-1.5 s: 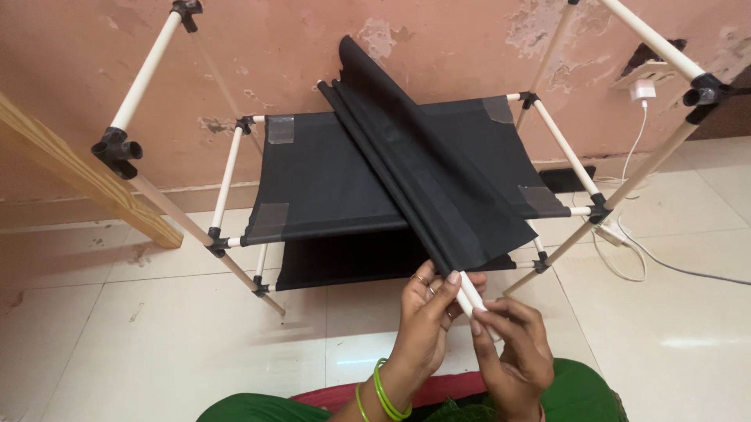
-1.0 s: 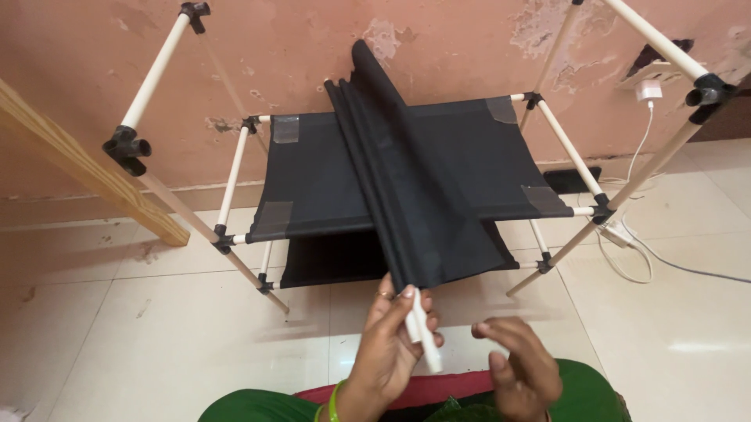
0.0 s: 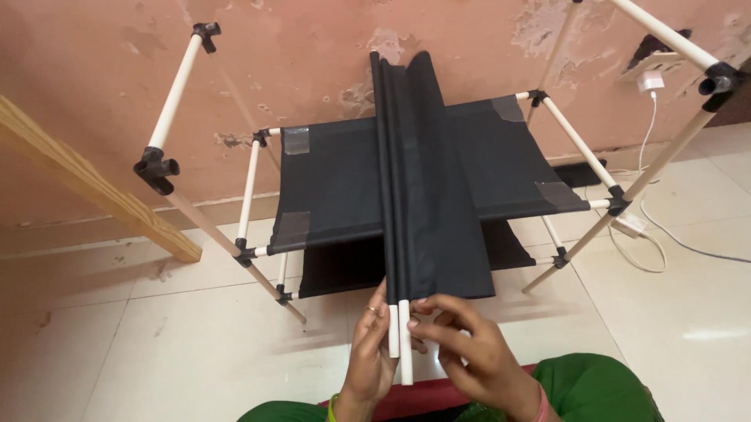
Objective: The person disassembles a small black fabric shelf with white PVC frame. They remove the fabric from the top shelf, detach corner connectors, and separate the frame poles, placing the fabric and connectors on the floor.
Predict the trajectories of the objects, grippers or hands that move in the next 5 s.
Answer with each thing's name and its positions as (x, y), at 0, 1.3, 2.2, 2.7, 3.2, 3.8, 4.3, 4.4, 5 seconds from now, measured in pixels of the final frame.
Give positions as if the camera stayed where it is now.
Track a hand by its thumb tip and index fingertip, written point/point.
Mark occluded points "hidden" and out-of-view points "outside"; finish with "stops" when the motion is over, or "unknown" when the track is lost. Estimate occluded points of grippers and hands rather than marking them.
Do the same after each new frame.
long white pole: (406, 340) (299, 268) (201, 299) (195, 326) (177, 367) (217, 318) (249, 314) stops
long white pole: (394, 331) (296, 260) (297, 256) (297, 256) (297, 256) (297, 256) (297, 256) (297, 256) (306, 252)
left hand: (385, 304)/(396, 271) (246, 259)/(303, 236) (95, 356)/(79, 357) (238, 316)/(229, 286) (163, 405)/(149, 391) (216, 378)/(203, 357) (237, 351)/(224, 322) (232, 336)/(219, 311) (309, 260)/(297, 249)
right hand: (444, 344)/(410, 320) (433, 201)/(422, 188) (422, 180)/(416, 169) (422, 178)/(415, 167) (423, 177)/(419, 166) (422, 177)/(418, 167) (421, 177)/(418, 167) (421, 177)/(417, 167) (420, 182)/(409, 158)

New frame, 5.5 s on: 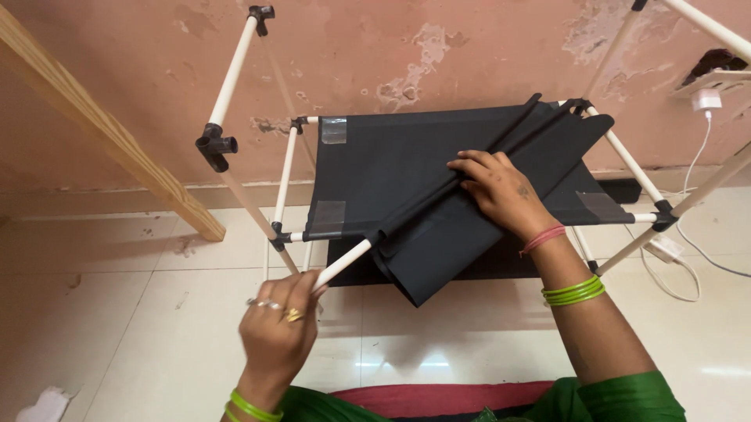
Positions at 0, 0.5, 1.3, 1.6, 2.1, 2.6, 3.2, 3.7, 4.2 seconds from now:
black fabric shelf panel: (472, 202) (476, 203) (474, 201) (476, 200) (477, 197) (477, 196) (473, 200) (482, 201) (529, 225)
long white pole: (340, 265) (345, 258) (243, 338) (185, 345) (240, 298) (266, 296) (289, 297) stops
left hand: (320, 284)/(312, 269) (342, 278)/(327, 254) (140, 405)/(136, 395) (170, 420)/(163, 415) (231, 378)/(226, 372) (279, 353)/(260, 338) (269, 294)/(270, 282) (397, 190)/(402, 177) (420, 174)/(415, 168)
right hand: (464, 187)/(452, 164) (464, 192)/(451, 168) (464, 189)/(457, 173) (466, 189)/(458, 173) (464, 186)/(458, 172) (464, 185)/(458, 172) (465, 184)/(455, 161) (512, 194)/(499, 183) (632, 257)/(633, 238)

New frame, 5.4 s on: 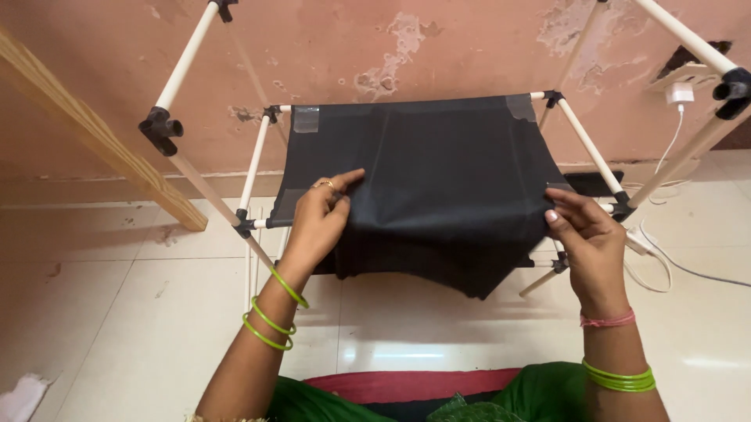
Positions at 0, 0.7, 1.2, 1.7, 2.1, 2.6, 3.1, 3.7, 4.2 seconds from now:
black fabric shelf panel: (446, 211) (437, 216) (435, 231) (438, 283) (422, 281) (350, 338) (197, 330) (202, 333) (196, 335)
left hand: (344, 200)/(359, 172) (329, 220)/(335, 197) (318, 228)/(314, 222) (288, 234)/(274, 226) (308, 280)/(300, 267) (327, 334)/(351, 325) (203, 356)/(174, 328) (159, 381)/(149, 362) (177, 379)/(169, 344)
right hand: (547, 215)/(551, 191) (535, 237)/(540, 207) (569, 226)/(574, 218) (610, 224)/(621, 222) (489, 252)/(489, 248) (366, 389)/(355, 380) (391, 362)/(377, 348) (427, 350)/(415, 335) (432, 351)/(416, 335)

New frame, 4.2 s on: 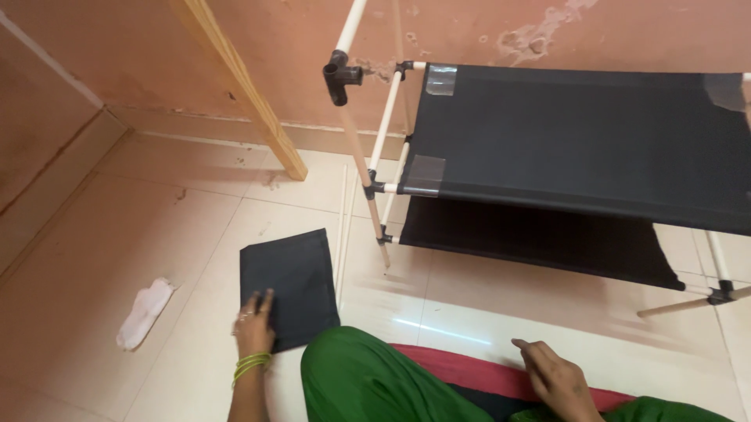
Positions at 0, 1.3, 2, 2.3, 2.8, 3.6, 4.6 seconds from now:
white frame section with black corner connectors: (354, 19) (354, 19) (346, 1) stops
left hand: (272, 323)/(268, 290) (376, 206)/(358, 180) (378, 213)/(366, 199) (380, 217)/(373, 210) (374, 214)/(376, 214) (380, 216)/(381, 212) (354, 206)/(370, 190)
right hand: (530, 360)/(514, 338) (516, 319)/(514, 299) (336, 157)/(332, 149) (315, 167)/(341, 172) (312, 164)/(351, 179) (315, 148)/(339, 182) (327, 148)/(341, 161)

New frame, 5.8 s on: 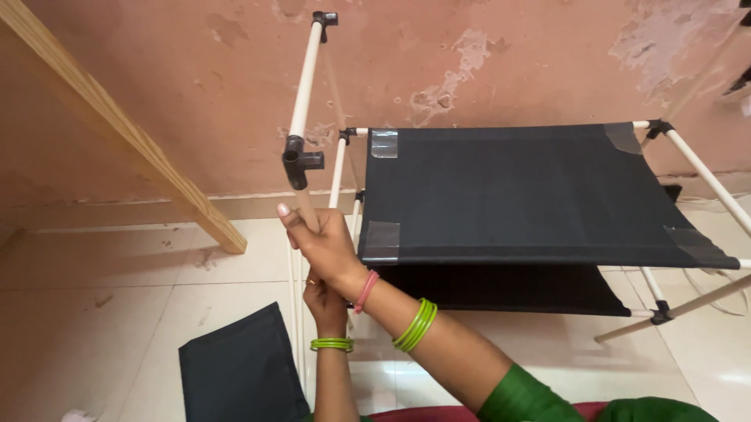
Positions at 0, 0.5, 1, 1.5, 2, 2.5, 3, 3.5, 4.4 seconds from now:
white frame section with black corner connectors: (306, 80) (294, 77) (313, 83) (327, 91) (343, 83) (427, 43) (452, 186) (532, 314) (482, 321)
short white pole: (336, 87) (336, 87) (333, 84) (351, 77) (370, 68) (392, 58) (547, 170) (630, 357) (565, 363)
left hand: (332, 271)/(333, 261) (335, 266)/(320, 245) (336, 268)/(325, 247) (337, 266)/(328, 247) (335, 267)/(328, 245) (328, 265)/(319, 243) (381, 411)/(313, 312) (394, 341)/(397, 315) (402, 321)/(399, 319)
right hand: (281, 207)/(296, 246) (343, 166)/(318, 172) (322, 99)/(340, 83) (309, 85)/(323, 92) (314, 75)/(327, 91) (377, 68)/(382, 93) (526, 185)/(519, 206) (621, 359)/(581, 357) (559, 357)/(545, 348)

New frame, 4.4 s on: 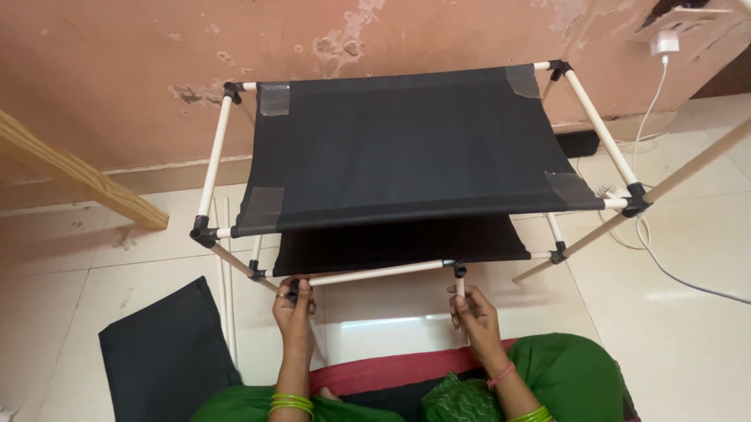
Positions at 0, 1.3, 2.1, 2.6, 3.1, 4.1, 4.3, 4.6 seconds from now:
white frame section with black corner connectors: (375, 273) (362, 262) (361, 267) (386, 296) stops
short white pole: (461, 302) (426, 304) (439, 308) stops
left hand: (306, 280)/(306, 279) (296, 286)/(296, 285) (294, 290)/(293, 287) (321, 296)/(318, 290) stops
right hand: (457, 298)/(448, 290) (431, 333)/(424, 311) (442, 313)/(443, 297) (481, 298)/(460, 287) (468, 307)/(457, 293) (468, 304)/(465, 284) (467, 310)/(467, 284) (480, 297)/(465, 283)

